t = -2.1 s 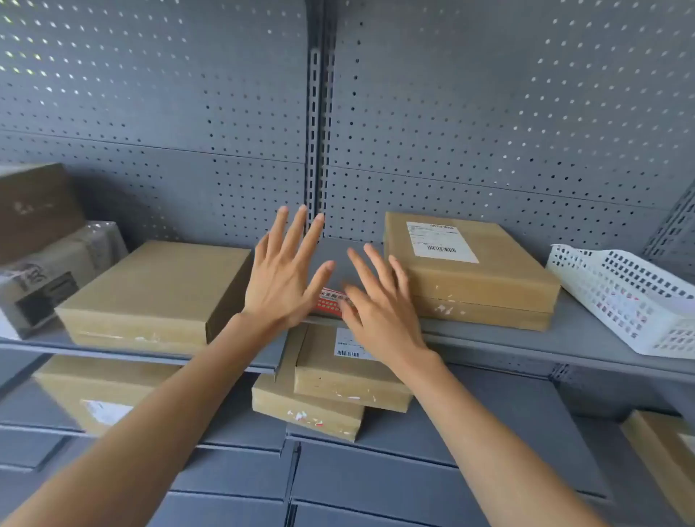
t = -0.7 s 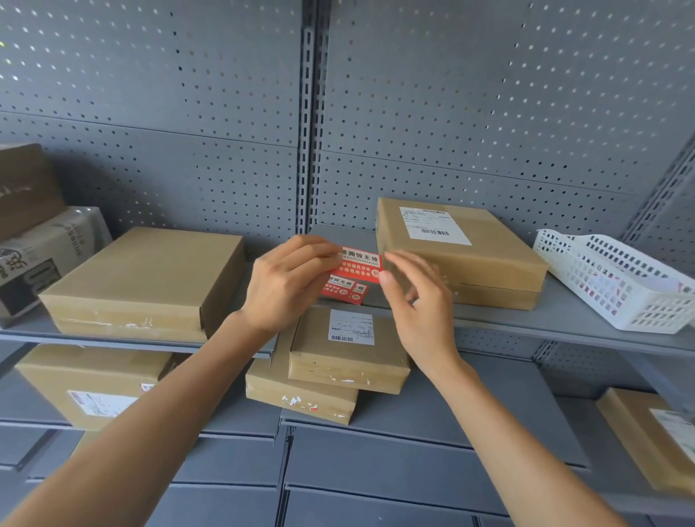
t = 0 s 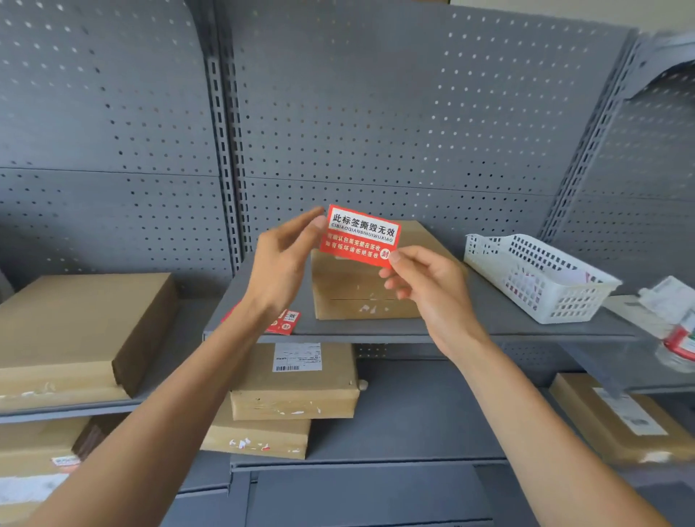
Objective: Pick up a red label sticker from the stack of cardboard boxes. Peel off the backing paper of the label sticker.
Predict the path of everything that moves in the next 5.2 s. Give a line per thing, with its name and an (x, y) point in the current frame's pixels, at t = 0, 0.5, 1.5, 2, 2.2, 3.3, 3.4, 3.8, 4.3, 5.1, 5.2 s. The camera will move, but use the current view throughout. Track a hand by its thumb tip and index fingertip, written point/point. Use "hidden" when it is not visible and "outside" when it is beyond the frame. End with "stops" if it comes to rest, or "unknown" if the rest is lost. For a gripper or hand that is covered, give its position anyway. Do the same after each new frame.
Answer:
red and white label sticker: (361, 237) (384, 216) (426, 224) (424, 249) (425, 250) (429, 246) (429, 247) (417, 234) (387, 207) (353, 222) (355, 229)
white backing paper with red edge: hidden hidden hidden hidden hidden hidden hidden (426, 225) (430, 213) (442, 218) (445, 218)
left hand: (325, 224)/(332, 218) (363, 211)/(367, 229) (419, 227)/(424, 235) (417, 234)/(426, 238) (419, 234)/(426, 238) (420, 229)/(427, 240) (419, 230)/(426, 239) (402, 228)/(411, 241) (353, 212)/(365, 224) (308, 217)/(321, 231) (311, 222)/(323, 235)
right hand: (393, 256)/(383, 258) (424, 242)/(415, 246) (430, 225)/(421, 236) (432, 230)/(424, 241) (433, 232)/(427, 241) (439, 231)/(438, 235) (438, 233)/(437, 236) (436, 233)/(440, 239) (458, 225)/(453, 234) (485, 222)/(476, 226) (488, 220)/(480, 225)

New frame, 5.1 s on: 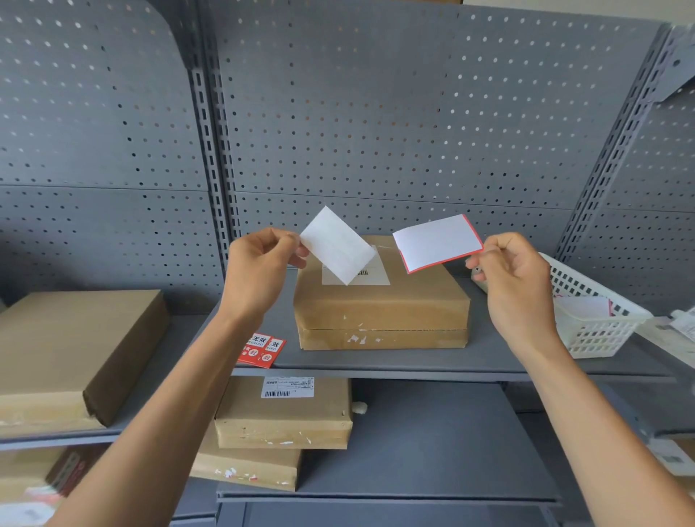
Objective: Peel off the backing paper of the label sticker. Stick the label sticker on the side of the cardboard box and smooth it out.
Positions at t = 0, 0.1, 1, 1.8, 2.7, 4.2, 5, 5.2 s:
red and white label sticker: (338, 246) (341, 253) (341, 266) (341, 246) (499, 249) (402, 253) (384, 350) (379, 351)
white backing paper with red edge: (438, 242) (442, 243) (490, 192) (575, 179) (586, 269) (589, 310) stops
left hand: (289, 240)/(303, 256) (293, 246)/(305, 260) (298, 251)/(308, 260) (308, 237)/(320, 246) (461, 234)/(468, 252) (409, 272)/(412, 273) (348, 349)/(350, 360) (347, 348)/(346, 356)
right hand: (487, 247)/(476, 253) (491, 246)/(481, 251) (542, 200)/(528, 196) (628, 184)/(612, 175) (617, 277)/(597, 283) (437, 258)/(430, 274) (417, 358)/(415, 367) (410, 359)/(412, 370)

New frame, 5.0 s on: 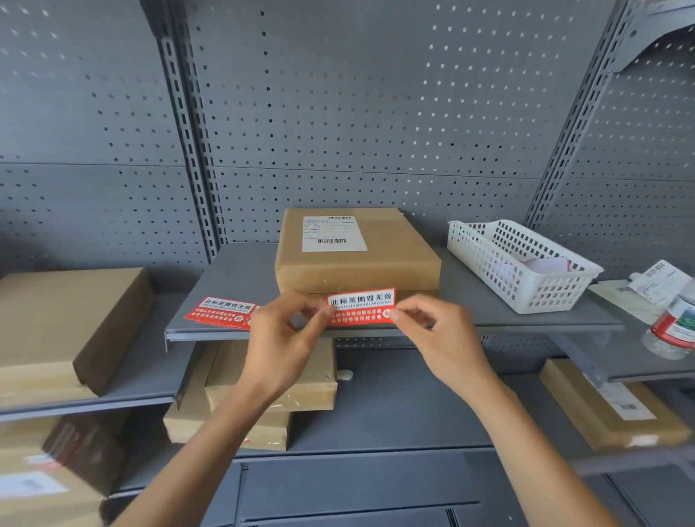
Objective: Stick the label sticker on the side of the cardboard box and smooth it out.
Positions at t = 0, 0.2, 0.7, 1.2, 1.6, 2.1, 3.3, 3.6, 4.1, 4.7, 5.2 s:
red and white label sticker: (362, 308) (358, 310) (358, 293) (359, 291) (358, 289) (355, 289) (356, 259) (361, 251) (361, 238) (360, 230) (359, 228)
cardboard box with white shipping label: (356, 259) (356, 259) (356, 259) (356, 259) (356, 259) (353, 253) (356, 251) (361, 249) (363, 238) (360, 230) (359, 226)
left hand: (328, 308)/(330, 317) (328, 307)/(327, 316) (329, 284)/(328, 293) (333, 281)/(330, 289) (332, 278)/(326, 296) (321, 271)/(287, 245) (323, 230)/(311, 222) (324, 219)/(313, 215) (348, 226)/(314, 187) (354, 225)/(314, 169) (329, 233)/(304, 172)
right hand: (392, 313)/(390, 321) (386, 316)/(388, 326) (384, 297)/(385, 310) (384, 293)/(387, 308) (383, 292)/(387, 308) (386, 276)/(429, 249) (390, 228)/(399, 217) (406, 219)/(417, 201) (384, 222)/(413, 192) (370, 227)/(414, 181) (386, 230)/(415, 183)

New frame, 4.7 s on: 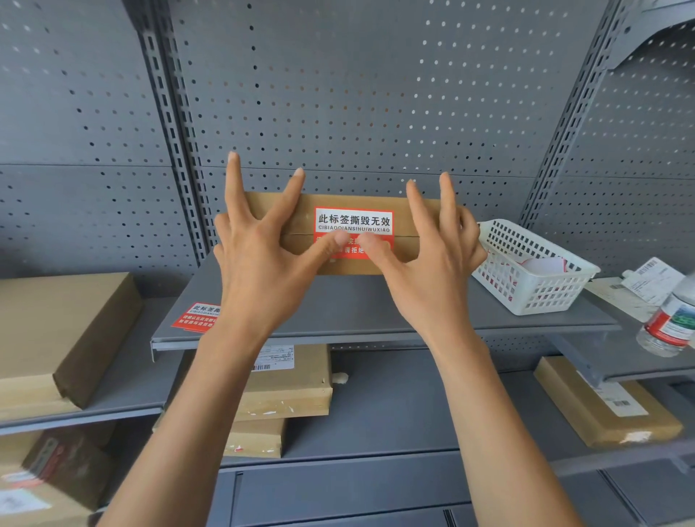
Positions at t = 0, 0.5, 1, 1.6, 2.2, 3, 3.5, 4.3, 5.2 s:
red and white label sticker: (354, 234) (353, 231) (347, 232) (338, 244) (340, 253) (341, 246) (346, 241) (337, 238) (335, 250)
cardboard box with white shipping label: (354, 234) (353, 230) (347, 231) (343, 244) (342, 252) (346, 245) (347, 240) (339, 238) (335, 249)
left hand: (347, 228)/(305, 170) (321, 236)/(294, 173) (336, 251)/(290, 170) (291, 217)/(276, 197) (293, 220)/(280, 210) (300, 220)/(285, 203) (307, 226)/(287, 185) (299, 213)/(279, 182) (328, 267)/(277, 188)
right hand: (364, 230)/(409, 182) (381, 233)/(410, 184) (356, 249)/(400, 185) (374, 230)/(386, 197) (388, 226)/(382, 213) (382, 221)/(384, 206) (387, 230)/(393, 200) (381, 224)/(390, 196) (334, 262)/(375, 200)

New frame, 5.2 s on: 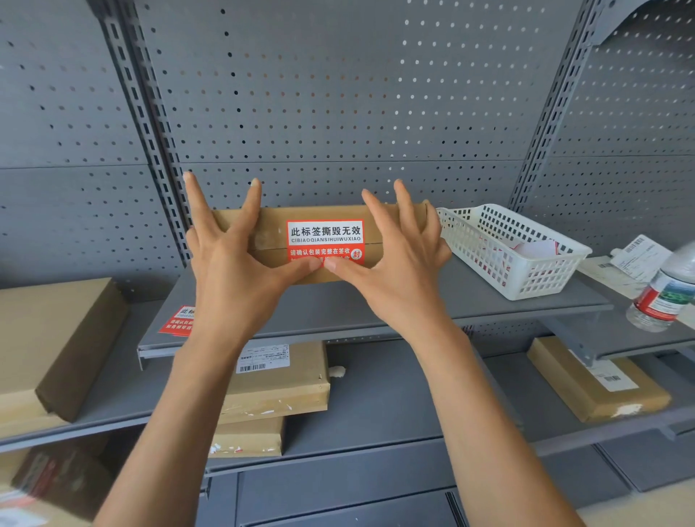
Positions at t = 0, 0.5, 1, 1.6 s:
red and white label sticker: (325, 244) (320, 246) (329, 282) (331, 289)
cardboard box with white shipping label: (325, 243) (321, 246) (324, 256) (325, 259)
left hand: (318, 263)/(260, 183) (289, 244)/(253, 192) (294, 276)/(274, 240) (283, 291)/(279, 254)
right hand: (324, 258)/(363, 190) (365, 248)/(364, 196) (370, 280)/(366, 243) (384, 292)/(367, 255)

